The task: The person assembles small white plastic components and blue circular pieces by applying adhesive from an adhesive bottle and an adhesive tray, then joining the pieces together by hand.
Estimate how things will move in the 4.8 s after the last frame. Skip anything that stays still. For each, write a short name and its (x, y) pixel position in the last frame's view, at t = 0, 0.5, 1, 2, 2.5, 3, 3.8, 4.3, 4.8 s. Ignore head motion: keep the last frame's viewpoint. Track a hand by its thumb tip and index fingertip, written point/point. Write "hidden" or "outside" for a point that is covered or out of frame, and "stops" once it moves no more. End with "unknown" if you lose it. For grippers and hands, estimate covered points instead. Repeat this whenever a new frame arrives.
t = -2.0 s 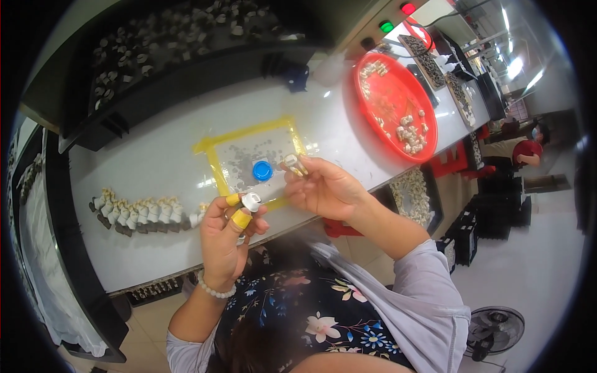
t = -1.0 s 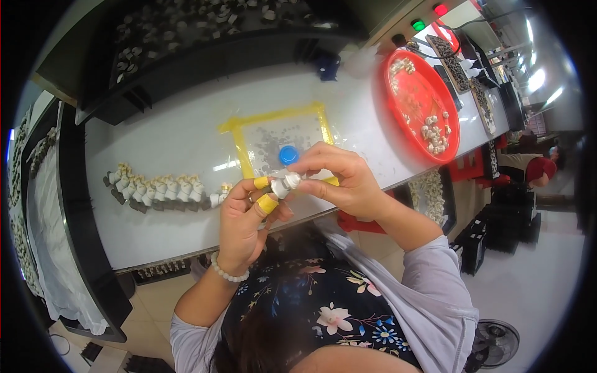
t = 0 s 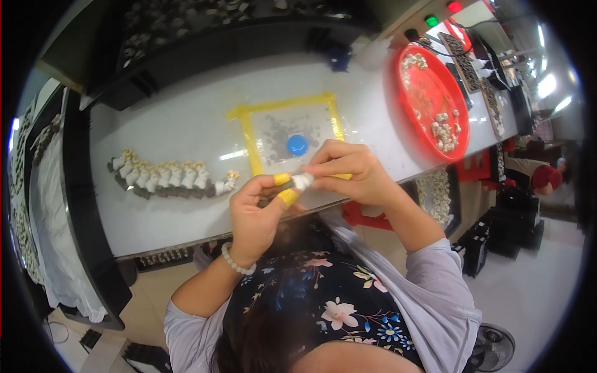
white and dark figurine lower body: (297, 184) (235, 210) hidden hidden (224, 201) stops
white and gold figurine upper body: (306, 179) (272, 183) (237, 187) stops
white and dark figurine lower body: hidden (198, 247) (228, 207) (279, 184) (289, 192) (313, 195) (285, 197) (292, 202) (295, 202)
white and gold figurine upper body: hidden hidden hidden (363, 119) (365, 121) (428, 108) (335, 139) (298, 144) (294, 145)
left hand: (291, 190)/(290, 179) (190, 220)/(196, 214) (220, 206)/(211, 180) (262, 185)/(267, 171) (275, 194)/(282, 174) (298, 194)/(306, 176) (275, 206)/(274, 183) (283, 213)/(282, 189) (286, 215)/(283, 193)
right hand: (317, 186)/(304, 169) (259, 199)/(248, 195) (322, 134)/(318, 123) (369, 121)/(363, 108) (369, 126)/(367, 114) (424, 112)/(425, 98) (341, 148)/(338, 132) (308, 152)/(304, 141) (304, 154)/(298, 143)

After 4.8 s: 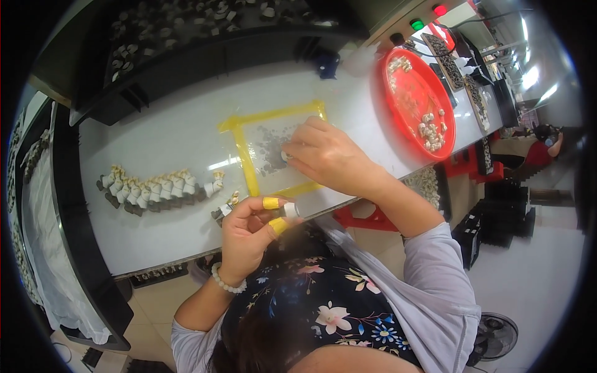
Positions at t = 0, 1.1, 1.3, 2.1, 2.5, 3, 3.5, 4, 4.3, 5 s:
white and dark figurine lower body: (290, 211) (288, 207) (289, 206) (291, 172) (294, 175) (294, 177) (295, 183) (305, 192) (308, 195) (270, 233)
white and gold figurine upper body: (285, 155) (294, 156) (294, 156) (306, 159) (307, 167) (308, 171) (309, 178) (319, 187) (322, 190) (280, 230)
left hand: (283, 224)/(278, 203) (280, 219)/(275, 200) (281, 218)/(275, 199) (278, 182)/(280, 165) (280, 185)/(283, 165) (296, 195)/(284, 163) (284, 189)/(292, 170) (277, 182)/(301, 191) (282, 182)/(307, 191) (265, 243)/(266, 228)
right hand: (296, 163)/(289, 152) (304, 164)/(302, 156) (305, 161)/(302, 152) (313, 165)/(303, 150) (316, 177)/(304, 158) (318, 181)/(307, 162) (321, 184)/(310, 165) (327, 193)/(316, 176) (330, 195)/(320, 178) (291, 228)/(278, 219)

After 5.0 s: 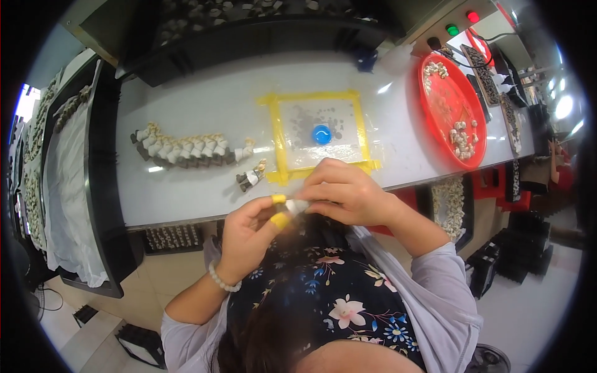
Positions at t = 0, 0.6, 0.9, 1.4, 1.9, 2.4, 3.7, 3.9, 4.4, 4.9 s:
white and dark figurine lower body: (247, 180) (247, 180) (247, 180) (251, 160) (258, 159) (253, 161) hidden hidden hidden hidden
white and gold figurine upper body: (259, 170) (259, 170) (259, 170) (259, 146) (258, 147) (256, 149) hidden hidden hidden hidden
white and dark figurine lower body: (291, 208) (261, 201) (257, 188) (257, 183) (267, 179) (275, 180) (259, 171) (255, 170) hidden hidden
white and gold figurine upper body: (301, 205) hidden hidden hidden hidden hidden (264, 161) hidden hidden hidden
left hand: (284, 216)/(288, 203) (239, 163)/(240, 157) (236, 164)/(232, 159) (230, 162)/(226, 152) (237, 169)/(229, 156) (251, 182)/(242, 167) (258, 188)/(239, 165) (254, 184)/(233, 162) (271, 184)/(244, 156) (262, 188)/(211, 160)
right hand: (312, 207)/(301, 194) (291, 200)/(278, 193) (282, 186)/(270, 176) (282, 178)/(271, 169) (291, 174)/(283, 165) (297, 174)/(290, 165) (276, 158)/(260, 144) (268, 159)/(248, 146) (278, 159)/(258, 151) (312, 150)/(298, 129)

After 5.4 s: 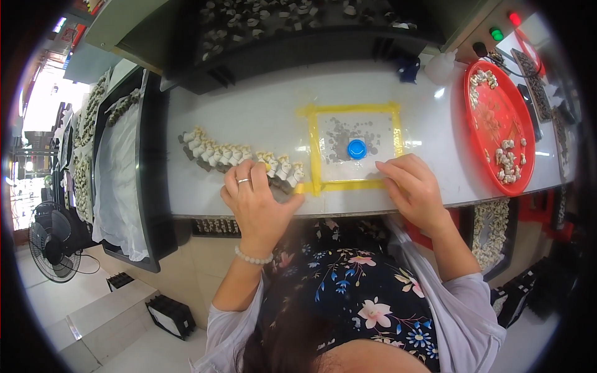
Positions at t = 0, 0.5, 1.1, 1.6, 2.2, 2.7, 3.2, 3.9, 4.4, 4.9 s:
bunch of small white figurines: (280, 171) (283, 174) (283, 174) (262, 198) (141, 103) (146, 99) (131, 111) stops
bunch of small white figurines: (233, 157) (233, 157) (233, 157) (233, 157) (233, 157) (233, 157) (233, 157) (233, 157) (233, 157) (246, 155)
left hand: (295, 188)/(265, 167) (297, 190)/(272, 173) (296, 190)/(270, 172) (290, 208)/(258, 182) (159, 96)/(147, 98) (165, 94)/(153, 96) (144, 113)/(134, 99) (256, 177)/(214, 158) (258, 174)/(220, 153) (260, 173)/(227, 148)
right hand: (389, 179)/(383, 166) (389, 180)/(382, 168) (388, 178)/(381, 167) (393, 175)/(386, 166) (400, 166)/(394, 156) (403, 165)/(396, 158) (398, 171)/(390, 159) (394, 178)/(386, 164) stops

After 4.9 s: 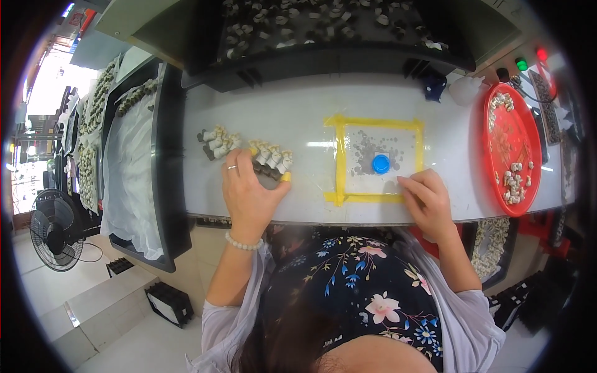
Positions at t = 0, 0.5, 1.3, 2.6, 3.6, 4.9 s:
bunch of small white figurines: (271, 159) (277, 156) (288, 159) (150, 104) (137, 108) (137, 108)
left hand: (281, 176)/(250, 151) (287, 174)/(258, 143) (298, 176)/(275, 148) (154, 101)/(148, 102) (249, 165)/(231, 157) (233, 162)/(208, 132)

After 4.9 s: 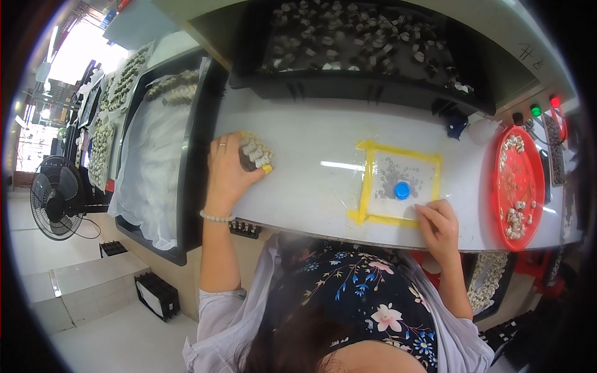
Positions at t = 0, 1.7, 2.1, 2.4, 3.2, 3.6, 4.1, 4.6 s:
bunch of small white figurines: (254, 153) (160, 101) (163, 101) (163, 103) stops
left hand: (260, 168)/(240, 135) (166, 100)/(157, 100) (166, 100)/(158, 95) (168, 111)/(166, 99) (167, 107)/(163, 102) (159, 115)/(155, 106) (149, 114)/(147, 105) (152, 113)/(149, 106)

